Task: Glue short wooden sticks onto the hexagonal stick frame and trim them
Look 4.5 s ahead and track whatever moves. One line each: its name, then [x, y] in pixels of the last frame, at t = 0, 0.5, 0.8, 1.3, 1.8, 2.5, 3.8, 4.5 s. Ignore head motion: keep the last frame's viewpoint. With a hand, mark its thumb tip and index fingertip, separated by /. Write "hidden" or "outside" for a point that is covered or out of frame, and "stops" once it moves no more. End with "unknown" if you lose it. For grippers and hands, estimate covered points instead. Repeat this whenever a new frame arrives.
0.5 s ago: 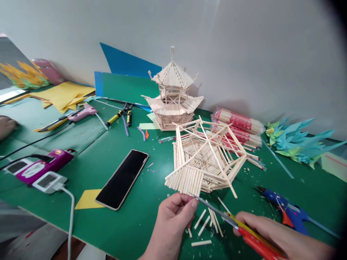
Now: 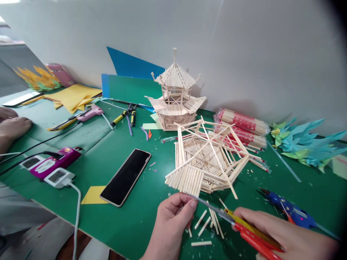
scissors with red and yellow handles: [232, 221] [231, 218] [230, 217] [230, 215] [231, 216] [229, 213] stops
left hand: [197, 200]/[195, 210] [197, 197]/[195, 208] [197, 200]/[195, 210] [196, 198]/[194, 209] [197, 199]/[193, 209] [196, 198]/[193, 207] [196, 197]/[194, 205] [212, 215]/[205, 198]
right hand: outside/[228, 224] [250, 255]/[235, 232] [252, 254]/[246, 239] [257, 243]/[248, 238] [249, 237]/[236, 231] [240, 242]/[237, 228] [238, 230]/[233, 230] [239, 230]/[239, 226]

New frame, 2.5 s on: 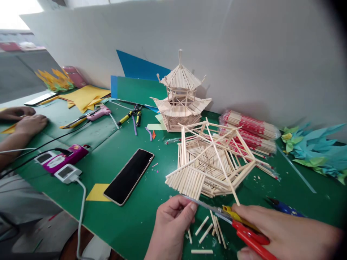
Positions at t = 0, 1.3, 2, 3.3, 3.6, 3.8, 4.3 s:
left hand: [197, 202]/[194, 212] [197, 202]/[194, 210] [213, 223]/[207, 204] [248, 198]/[256, 196] [258, 258]/[257, 215] [258, 257]/[262, 240] outside/[273, 247]
right hand: [243, 255]/[241, 239] [242, 241]/[237, 240] [243, 241]/[243, 236] [232, 246]/[235, 242] unknown

